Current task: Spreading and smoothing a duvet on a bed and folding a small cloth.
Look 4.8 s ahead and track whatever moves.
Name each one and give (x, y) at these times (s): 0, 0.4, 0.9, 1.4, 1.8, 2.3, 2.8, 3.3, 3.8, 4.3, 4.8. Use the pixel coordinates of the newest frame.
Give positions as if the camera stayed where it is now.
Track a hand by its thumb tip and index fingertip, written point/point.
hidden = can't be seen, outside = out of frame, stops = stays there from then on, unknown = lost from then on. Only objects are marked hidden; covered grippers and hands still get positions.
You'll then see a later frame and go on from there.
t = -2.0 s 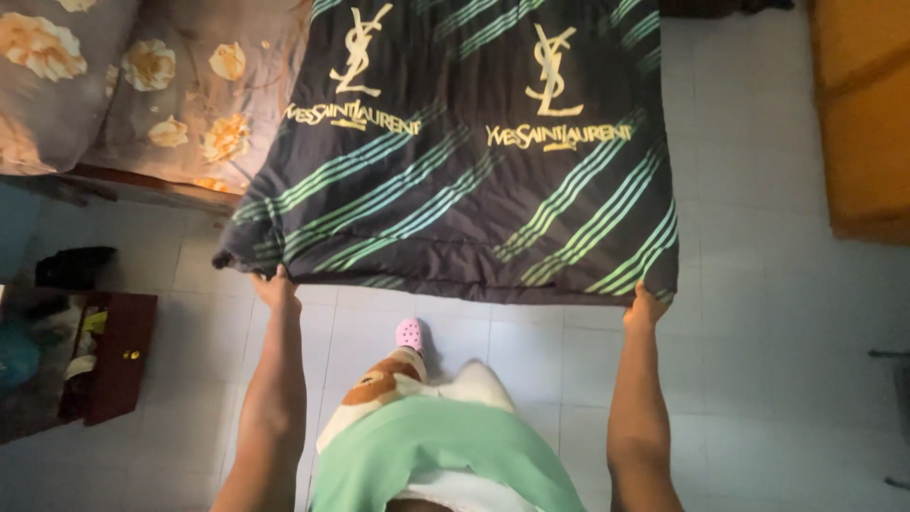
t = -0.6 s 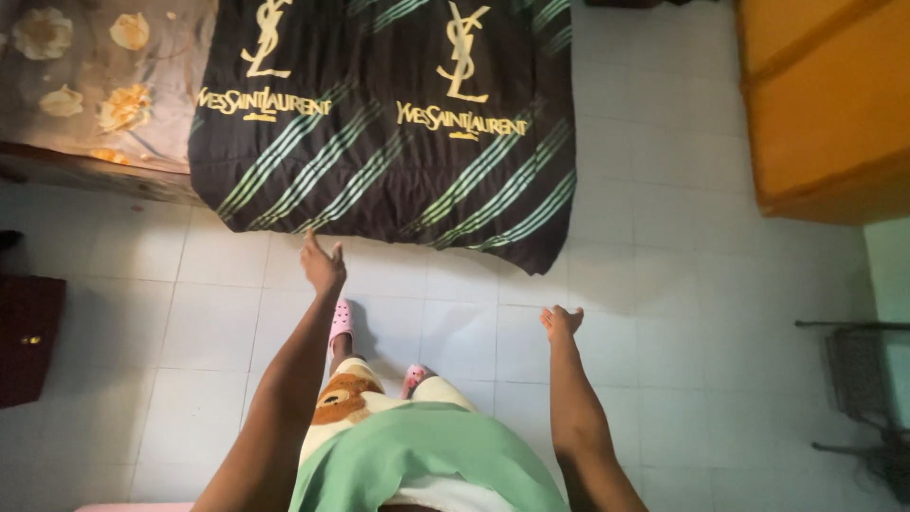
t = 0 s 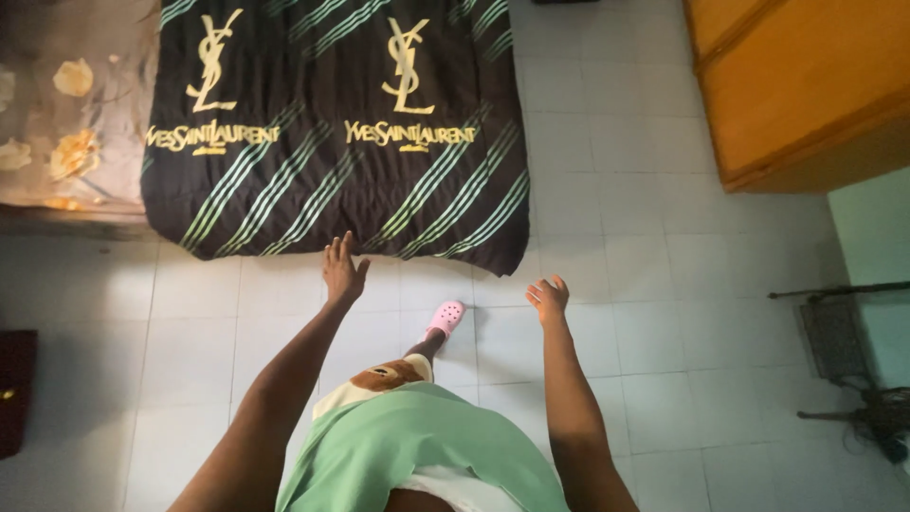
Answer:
black duvet with green stripes and gold logos: (337, 68) (337, 68) (337, 68) (337, 68) (337, 68) (337, 68) (337, 68) (337, 68) (337, 68) (427, 52) (435, 49)
left hand: (369, 261)/(347, 229) (399, 215)/(378, 184) (498, 162)/(485, 134) (544, 135)/(522, 109) (601, 117)/(579, 91) (593, 85)/(571, 58) (599, 41)/(575, 18) (601, 65)/(583, 71) (586, 104)/(590, 146) (604, 98)/(585, 108) (616, 115)/(598, 121)
right hand: (539, 280)/(553, 274) (557, 245)/(562, 239) (609, 191)/(609, 187) (653, 143)/(648, 141) (701, 104)/(694, 105) (671, 47)/(662, 48) (637, 10)/(626, 15) (611, 9)/(604, 13) (583, 16)/(577, 17) outside outside/(607, 14)

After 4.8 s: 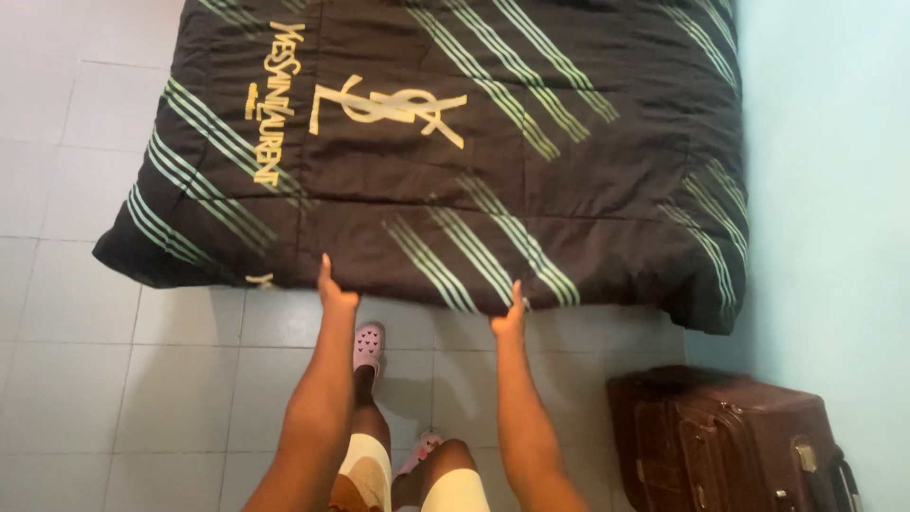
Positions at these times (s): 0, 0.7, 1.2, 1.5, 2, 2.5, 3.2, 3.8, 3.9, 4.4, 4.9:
black duvet with green stripes and gold logos: (441, 85) (428, 71) (428, 71) (428, 71) (428, 71) (428, 71) (533, 120) (426, 94) stops
left hand: (323, 254)/(335, 251) (315, 310)/(287, 326) (428, 261)/(393, 258) (480, 243)/(448, 231) (544, 242)/(525, 211) (603, 267)/(610, 227) (610, 285)/(636, 258) (600, 307)/(602, 291) (602, 290)/(610, 259) (505, 274)/(493, 234) (375, 351)/(334, 329)
right hand: (520, 280)/(510, 278) (499, 351)/(498, 353) (561, 345)/(558, 343) (586, 324)/(582, 322) (593, 325)/(594, 327) (631, 310)/(627, 325) (657, 306)/(646, 303) (694, 347)/(693, 351) (696, 339)/(696, 342) (643, 272)/(645, 269) (525, 256)/(528, 246)

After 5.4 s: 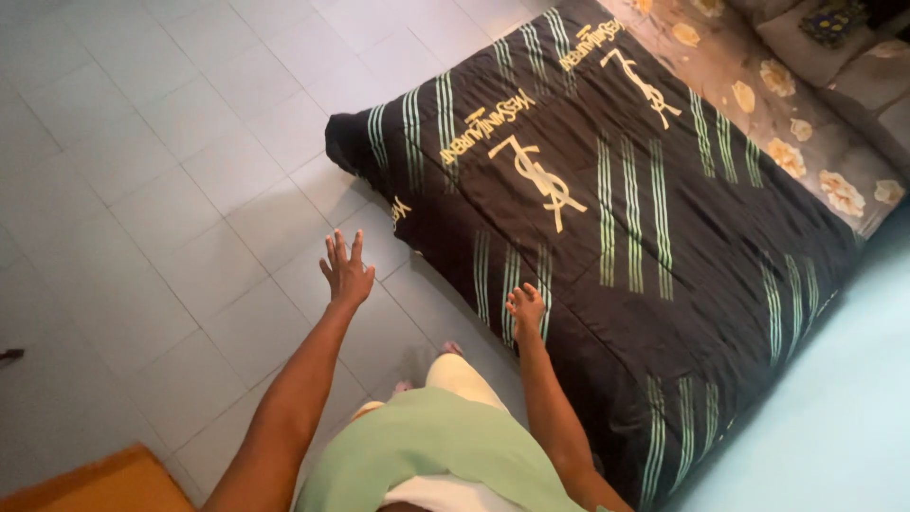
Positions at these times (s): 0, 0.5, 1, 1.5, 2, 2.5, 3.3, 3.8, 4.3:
left hand: (375, 267)/(360, 229) (383, 147)/(372, 103) (385, 51)/(379, 7) outside outside outside outside outside outside
right hand: (515, 285)/(524, 279) (521, 196)/(529, 194) (499, 108)/(509, 110) (490, 81)/(504, 84) (477, 68)/(492, 79) (504, 55)/(517, 69) (567, 25)/(573, 41) outside/(574, 4) outside

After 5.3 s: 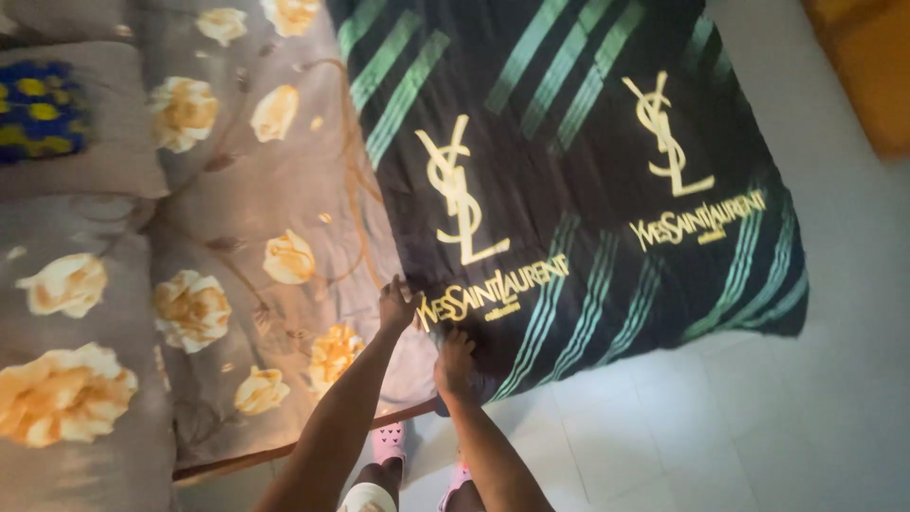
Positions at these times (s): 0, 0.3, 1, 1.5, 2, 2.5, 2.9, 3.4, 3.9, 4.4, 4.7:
black duvet with green stripes and gold logos: (562, 164) (536, 151) (533, 139) (551, 145) (563, 163) (596, 166) stops
left hand: (424, 293)/(399, 271) (429, 229)/(424, 230) (375, 248)/(370, 252) (427, 329)/(415, 332) (410, 371)/(400, 373) (358, 353)/(351, 357) (366, 358)/(369, 361) (352, 358)/(351, 362) (390, 388)/(371, 368) (397, 400)/(371, 378) (381, 409)/(357, 385)
right hand: (439, 357)/(455, 336) (442, 319)/(447, 319) (430, 360)/(429, 339) (430, 385)/(430, 369) (443, 396)/(456, 384) (425, 342)/(418, 356) (443, 339)/(440, 350) (450, 330)/(453, 330) (424, 379)/(426, 365) (426, 392)/(423, 373) (457, 386)/(452, 368)

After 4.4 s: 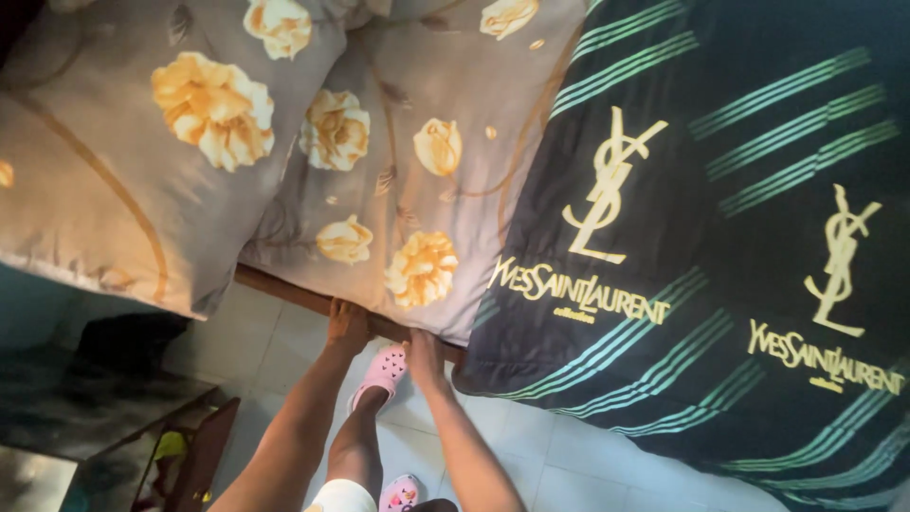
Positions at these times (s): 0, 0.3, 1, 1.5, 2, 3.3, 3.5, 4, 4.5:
left hand: (375, 336)/(364, 302) (357, 335)/(349, 300) (341, 434)/(350, 397) (353, 448)/(370, 406) (398, 456)/(423, 420) outside outside outside outside
right hand: (405, 343)/(413, 325) (435, 356)/(440, 337) (423, 476)/(430, 456) outside outside outside outside outside outside

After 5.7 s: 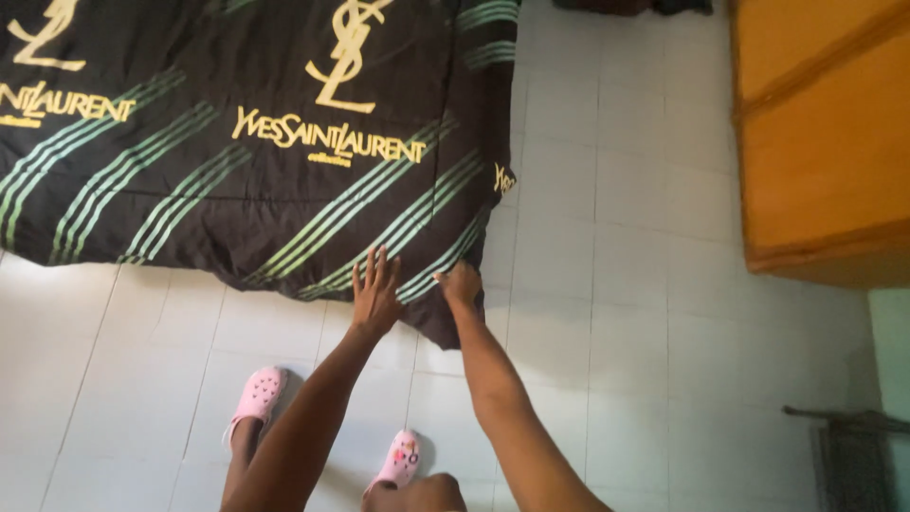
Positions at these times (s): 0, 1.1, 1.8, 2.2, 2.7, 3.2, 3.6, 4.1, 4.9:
black duvet with green stripes and gold logos: (249, 92) (310, 73) stops
left hand: (394, 296)/(397, 257) (334, 242)/(340, 184) (393, 239)/(365, 193) (393, 218)/(369, 189) (398, 200)/(378, 172) (389, 204)/(369, 175) (338, 190)/(317, 167) (337, 192)/(322, 167) (326, 211)/(261, 174)
right hand: (436, 272)/(461, 262) (383, 246)/(403, 190) (391, 226)/(413, 198) (405, 222)/(418, 200) (415, 203)/(426, 182) (407, 205)/(419, 184) stops

